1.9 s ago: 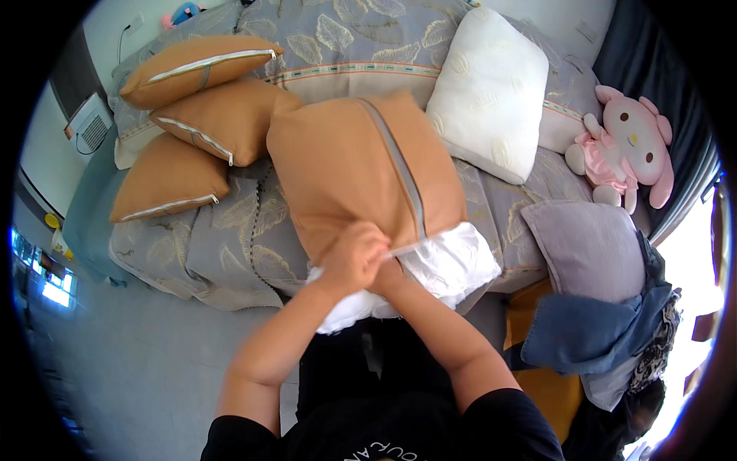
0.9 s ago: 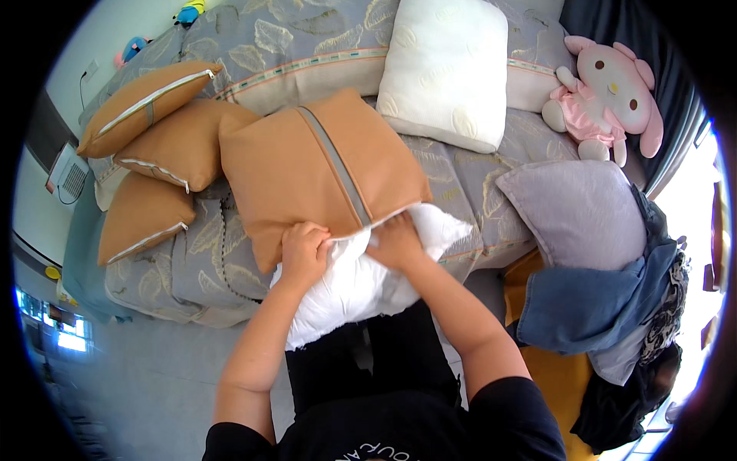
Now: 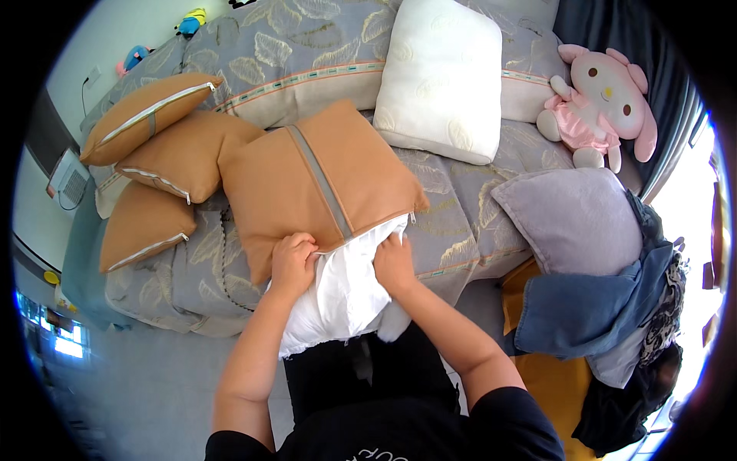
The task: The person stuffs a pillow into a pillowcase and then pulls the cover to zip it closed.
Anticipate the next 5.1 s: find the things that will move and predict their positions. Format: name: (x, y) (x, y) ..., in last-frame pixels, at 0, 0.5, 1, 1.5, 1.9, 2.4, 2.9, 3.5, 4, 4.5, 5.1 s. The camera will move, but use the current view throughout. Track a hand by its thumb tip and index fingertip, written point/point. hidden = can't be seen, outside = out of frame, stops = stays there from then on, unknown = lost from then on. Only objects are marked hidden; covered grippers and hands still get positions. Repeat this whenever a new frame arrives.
white pillow insert: (346, 288) (353, 287) (361, 280) (352, 274) (358, 267) (370, 250) (373, 246) (366, 235) stops
left hand: (316, 253)/(316, 249) (317, 255)/(316, 251) (320, 250)/(318, 244) (326, 323)/(311, 296) (325, 322)/(306, 293) (375, 282)/(379, 273) (389, 273)/(395, 260) (385, 256)/(396, 245) (391, 257)/(398, 248) (387, 241)/(383, 240) (381, 236)/(379, 235)
right hand: (382, 249)/(385, 240) (394, 267)/(397, 257) (406, 243)/(403, 237) (398, 261)/(396, 246) (454, 263)/(453, 255) (404, 274)/(404, 268) (390, 309)/(391, 290) (362, 258)/(362, 248) (390, 289)/(399, 271) (385, 280)/(404, 258) (409, 284)/(418, 281)

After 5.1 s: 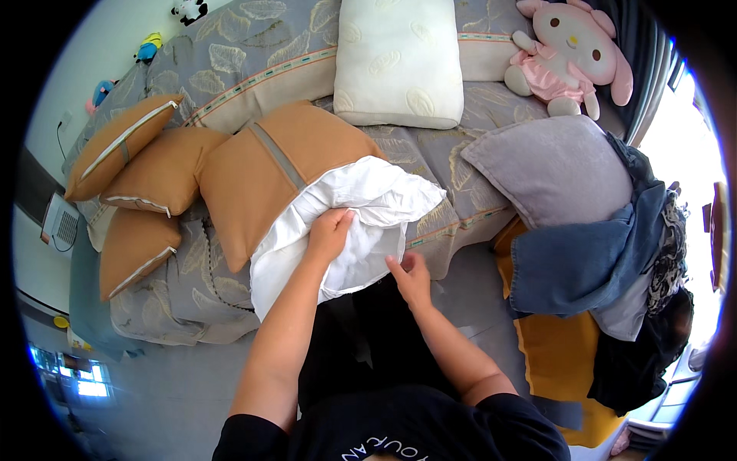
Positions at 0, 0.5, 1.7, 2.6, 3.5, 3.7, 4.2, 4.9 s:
white pillow insert: (343, 219) (328, 212) (328, 233) (356, 228) (331, 245) (347, 234) (328, 243) (337, 250)
left hand: (351, 215)/(350, 215) (334, 231)/(335, 213) (338, 255)/(338, 249) (262, 267)/(253, 263) (259, 280)/(240, 262) (269, 228)/(256, 210) (283, 208)/(280, 188) (309, 216)/(311, 194)
right hand: (389, 259)/(399, 255) (344, 217)/(336, 225) (331, 214)/(343, 191) (303, 254)/(305, 217) (288, 262)/(293, 217) (290, 261)/(284, 219) (321, 227)/(323, 193) (334, 229)/(334, 204)

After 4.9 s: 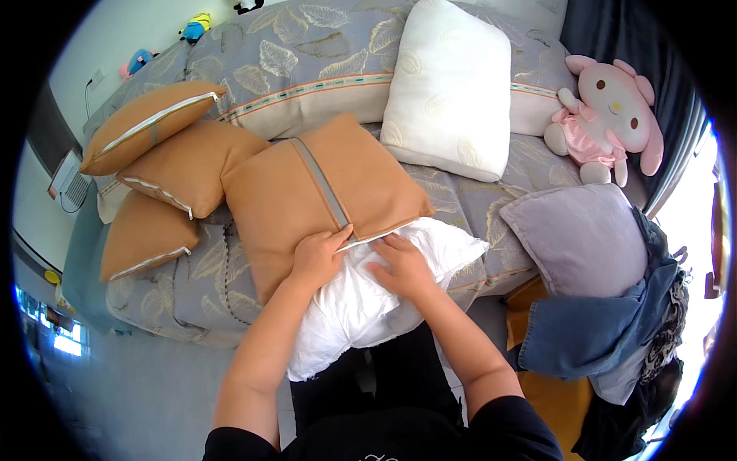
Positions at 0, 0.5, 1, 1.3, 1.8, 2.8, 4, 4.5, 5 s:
tan pillowcase with grey stripe: (322, 196) (322, 194) (324, 194) (323, 196) (323, 196) (317, 185) (326, 218) (321, 212) (313, 228)
white pillow insert: (368, 290) (351, 299) (369, 287) (378, 283) (372, 269) (347, 269) (380, 309) (377, 280) (388, 295)
left hand: (344, 251)/(350, 228) (340, 247)/(351, 227) (340, 248)/(349, 227) (371, 273)/(363, 239) (377, 306)/(374, 300) (331, 227)/(335, 213) (355, 268)/(360, 243) (343, 263)/(351, 248) (337, 298)/(334, 275)
right hand: (369, 269)/(373, 244) (378, 238)/(386, 219) (438, 263)/(466, 247) (418, 333)/(431, 310) (391, 319)/(382, 305) (347, 219)/(349, 204) (392, 278)/(402, 273) (353, 262)/(359, 245) (408, 328)/(413, 304)

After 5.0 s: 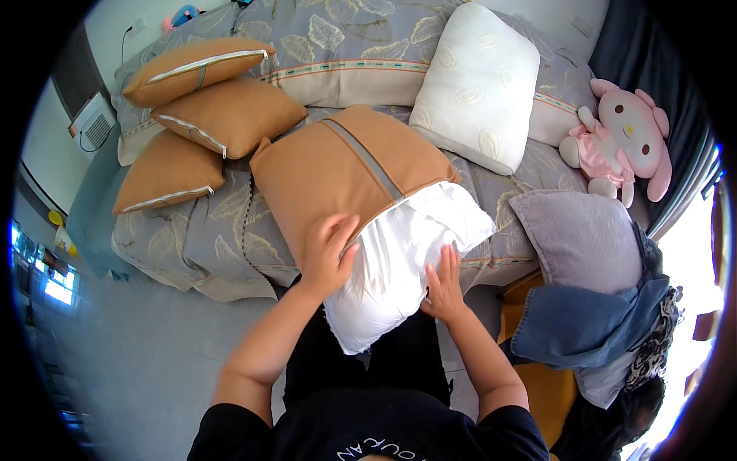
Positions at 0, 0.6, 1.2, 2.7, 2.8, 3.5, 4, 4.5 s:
tan pillowcase with grey stripe: (346, 173) (340, 166) (341, 161) (340, 154) (338, 157) (347, 198) (333, 195) (360, 192)
white pillow insert: (397, 256) (413, 214) (413, 213) (417, 205) (419, 208) (444, 194) (408, 121) (395, 107)
left hand: (353, 245)/(355, 221) (346, 246)/(347, 245) (334, 254)/(330, 254) (332, 236)/(330, 235) (343, 239)/(342, 240) (297, 228)/(276, 205) (369, 308)/(347, 247) (404, 243)/(409, 225)
right hand: (411, 293)/(421, 265) (408, 228)/(416, 222) (370, 232)/(369, 226) (370, 207)/(363, 192) (376, 220)/(371, 209) (439, 219)/(432, 203) (463, 168)/(466, 169) (438, 251)/(423, 248)

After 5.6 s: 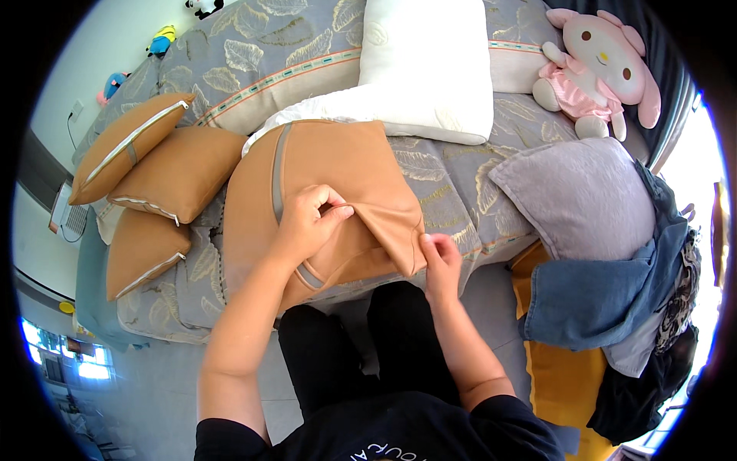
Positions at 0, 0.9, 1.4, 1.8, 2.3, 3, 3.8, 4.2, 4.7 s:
tan pillowcase with grey stripe: (322, 205) (321, 209) (283, 222) (272, 208) (267, 197) (275, 202) (290, 208) stops
white pillow insert: (317, 109) (320, 112) (319, 126) (309, 118) (305, 111) (314, 114) (326, 116) (325, 114) (309, 110)
left hand: (348, 214)/(343, 211) (344, 238)/(344, 240) (310, 271)/(302, 256) (258, 232)/(256, 224) (267, 232)/(253, 217) (295, 212)/(289, 183) (304, 192)/(299, 192) (306, 196)/(301, 194) (306, 187)/(301, 186)
right hand: (427, 238)/(426, 238) (408, 227)/(401, 224) (355, 214)/(336, 220) (326, 244)/(332, 223) (327, 196)/(322, 196) (327, 217)/(325, 213) (341, 229)/(340, 225) (347, 199)/(349, 204) (366, 173)/(370, 180)

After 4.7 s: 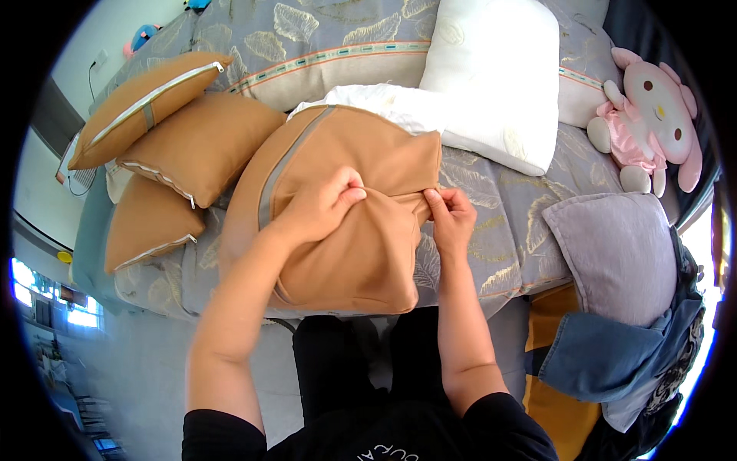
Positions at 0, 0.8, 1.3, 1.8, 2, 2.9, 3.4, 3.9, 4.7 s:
tan pillowcase with grey stripe: (332, 207) (333, 208) (330, 204) (334, 199) (334, 200) (360, 251) (363, 257) (378, 289) (371, 258)
white pillow insert: (378, 101) (386, 105) (385, 104) (382, 102) (382, 101) (413, 134) (412, 135) (403, 152) (237, 195)
left hand: (362, 195)/(355, 192) (362, 201)/(358, 196) (395, 218)/(384, 216) (380, 192)/(369, 193) (375, 204)/(365, 203) (357, 190)/(355, 162) (367, 156)/(363, 152) (349, 150)/(342, 148) (359, 324)/(323, 294)
right hand: (427, 187)/(428, 195) (398, 249)/(393, 240) (426, 242)/(422, 229) (427, 220)/(427, 216) (405, 255)/(419, 223) (401, 338)/(401, 339) (409, 354)/(406, 349) (450, 370)/(458, 372) (456, 324)/(471, 309)

